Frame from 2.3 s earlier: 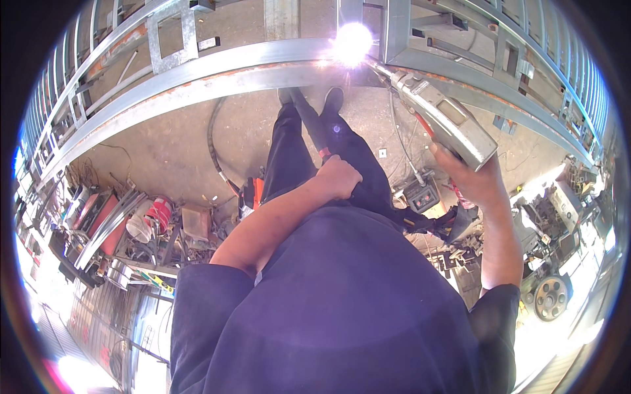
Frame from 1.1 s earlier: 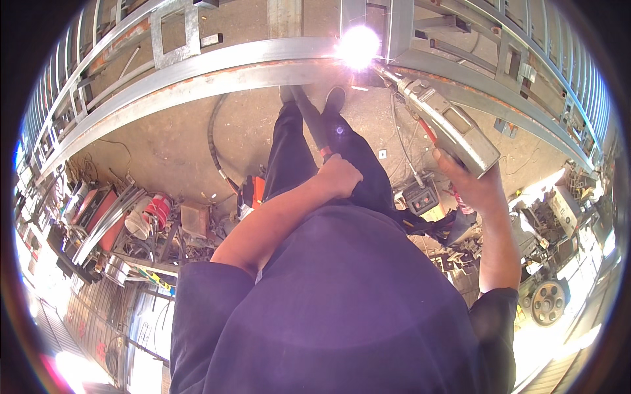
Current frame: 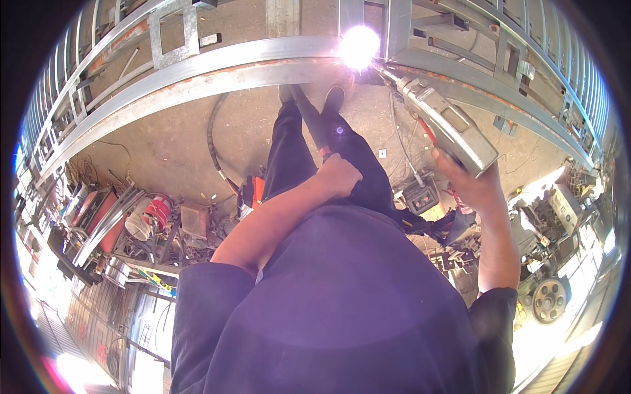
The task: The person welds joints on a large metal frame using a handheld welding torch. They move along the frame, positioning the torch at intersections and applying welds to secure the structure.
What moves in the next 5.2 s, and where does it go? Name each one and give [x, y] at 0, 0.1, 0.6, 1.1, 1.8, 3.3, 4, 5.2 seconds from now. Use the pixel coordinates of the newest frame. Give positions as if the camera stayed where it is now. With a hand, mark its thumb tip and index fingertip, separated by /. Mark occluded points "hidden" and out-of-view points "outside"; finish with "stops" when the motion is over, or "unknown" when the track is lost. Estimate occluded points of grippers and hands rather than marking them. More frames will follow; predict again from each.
handheld welding torch with red-taped grip: [452, 124] [451, 124] [454, 128] [454, 127] [446, 120] [533, 100] [440, 51] [437, 23]
black sleeved torch cable: [322, 149] [322, 149] [322, 148] [321, 148] [321, 148] [440, 156] [396, 90] [407, 61]
left hand: [343, 192]/[351, 184] [343, 192]/[351, 184] [343, 191]/[351, 184] [342, 191]/[350, 185] [340, 190]/[348, 184] [350, 26]/[349, 11] outside outside
right hand: [436, 154]/[445, 120] [436, 155]/[444, 121] [437, 158]/[444, 134] [437, 155]/[441, 137] [429, 150]/[441, 109] [516, 114]/[509, 102] [414, 59]/[448, 48] [413, 26]/[439, 18]

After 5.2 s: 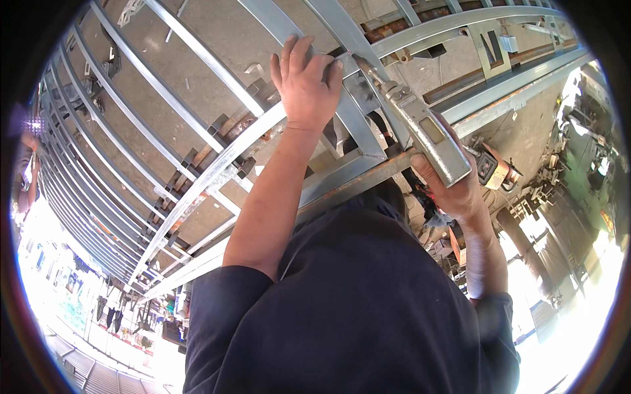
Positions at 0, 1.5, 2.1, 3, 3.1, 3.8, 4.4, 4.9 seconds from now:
handheld welding torch with red-taped grip: [426, 133] [424, 131] [424, 132] [436, 139] [436, 141] [420, 148] stops
left hand: [338, 66]/[330, 63] [338, 67]/[331, 64] [337, 67]/[331, 64] [337, 64]/[330, 57] [332, 62]/[326, 52] [313, 94]/[303, 78] [316, 110]/[307, 95] [336, 157]/[325, 155]
right hand: [412, 159]/[424, 115] [410, 159]/[424, 114] [409, 158]/[422, 113] [422, 164]/[424, 148] [421, 165]/[423, 149] [407, 178]/[417, 134] [407, 181]/[418, 138] [410, 177]/[413, 149]

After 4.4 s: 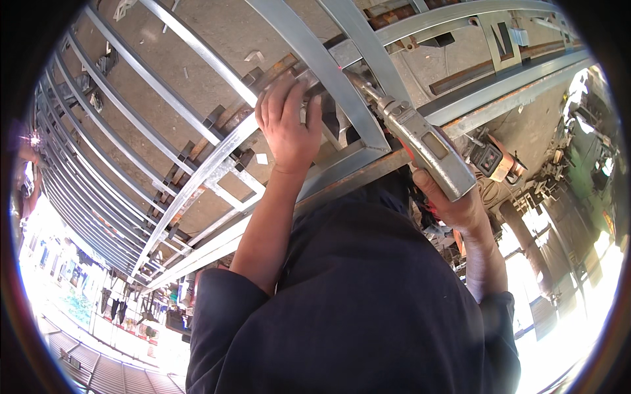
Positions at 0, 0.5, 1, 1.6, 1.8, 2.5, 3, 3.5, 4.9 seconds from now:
handheld welding torch with red-taped grip: [427, 146] [426, 146] [427, 148] [426, 119] [425, 119] [425, 121] [426, 123] [429, 129] [454, 117]
black sleeved torch cable: [421, 202] [421, 204] [419, 205] [414, 203] [413, 203] [410, 206] [409, 207] [409, 209] [406, 201]
left hand: [317, 100]/[306, 84] [337, 148]/[326, 147] [335, 179]/[323, 180] [291, 207]/[280, 201] [291, 209]/[279, 202] [291, 212]/[278, 200] [290, 214]/[277, 201] [288, 208]/[272, 194] [247, 204]/[239, 206]
right hand: [412, 177]/[424, 131] [415, 173]/[418, 142] [415, 180]/[426, 136] [415, 152]/[414, 131] [414, 151]/[413, 135] [412, 150]/[411, 135] [414, 153]/[413, 141] [415, 160]/[416, 141] [437, 147]/[439, 133]

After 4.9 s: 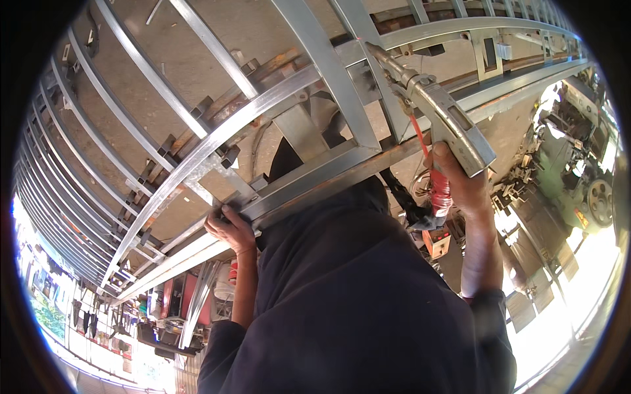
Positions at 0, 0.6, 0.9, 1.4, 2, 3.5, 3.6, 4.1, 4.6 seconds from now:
handheld welding torch with red-taped grip: [449, 119] [447, 113] [447, 114] [447, 117] [447, 121] [463, 141] [479, 147] [479, 109] [492, 127]
black sleeved torch cable: [402, 197] [405, 193] [407, 192] [406, 193] [407, 196] [409, 206] [416, 211] [449, 203] [474, 195]
left hand: [226, 206]/[217, 209] [225, 204]/[218, 209] [225, 204]/[218, 209] [224, 204]/[218, 208] [225, 204]/[218, 208] [223, 202]/[215, 205] [222, 202]/[215, 205] [240, 199]/[225, 201] [326, 155]/[320, 167]
right hand: [433, 146]/[433, 134] [434, 141]/[430, 131] [433, 140]/[431, 129] [432, 142]/[432, 136] [433, 149]/[432, 139] [445, 176]/[444, 158] [467, 180]/[462, 149] [476, 119]/[467, 107] [489, 142]/[479, 123]

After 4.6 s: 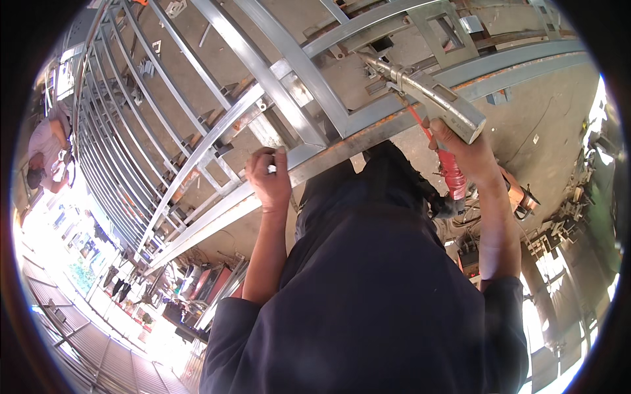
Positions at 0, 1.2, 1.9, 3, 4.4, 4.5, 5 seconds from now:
handheld welding torch with red-taped grip: [441, 106] [479, 150] [475, 159] [486, 156] [472, 157] stops
black sleeved torch cable: [426, 192] [416, 218] [408, 224] [419, 220] [398, 223] [397, 223] [385, 226]
left hand: [281, 151]/[278, 161] [352, 119]/[350, 102] [347, 116]/[352, 96] [345, 81]/[349, 64] [356, 117]/[347, 113] [355, 116]/[346, 114] [390, 194]/[379, 154]
right hand: [432, 122]/[429, 106] [470, 163]/[468, 149] [464, 175]/[464, 157] [470, 173]/[466, 157] [460, 176]/[455, 154] [460, 176]/[455, 154] [462, 175]/[455, 146]

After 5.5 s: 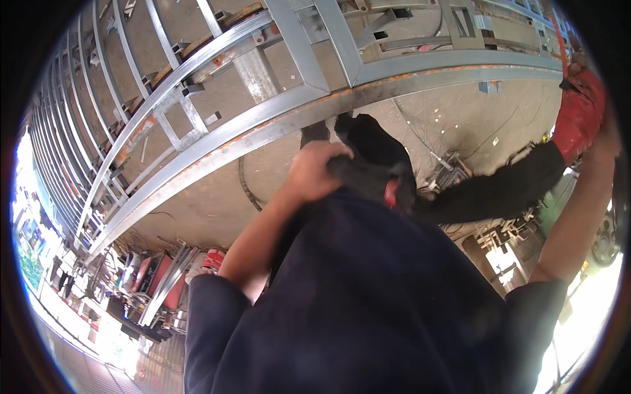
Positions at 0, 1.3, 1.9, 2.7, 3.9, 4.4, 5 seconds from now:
handheld welding torch with red-taped grip: hidden [415, 8] [408, 4] [408, 4] [412, 2] [415, 3] outside
black sleeved torch cable: [390, 192] [532, 275] [537, 268] [544, 266] [546, 285] [542, 293] [446, 227]
left hand: [343, 176]/[348, 158] [439, 227]/[365, 228] [435, 209]/[356, 211] [431, 211]/[351, 212] [421, 224]/[346, 222] [431, 223]/[352, 224] [372, 176]/[347, 165]

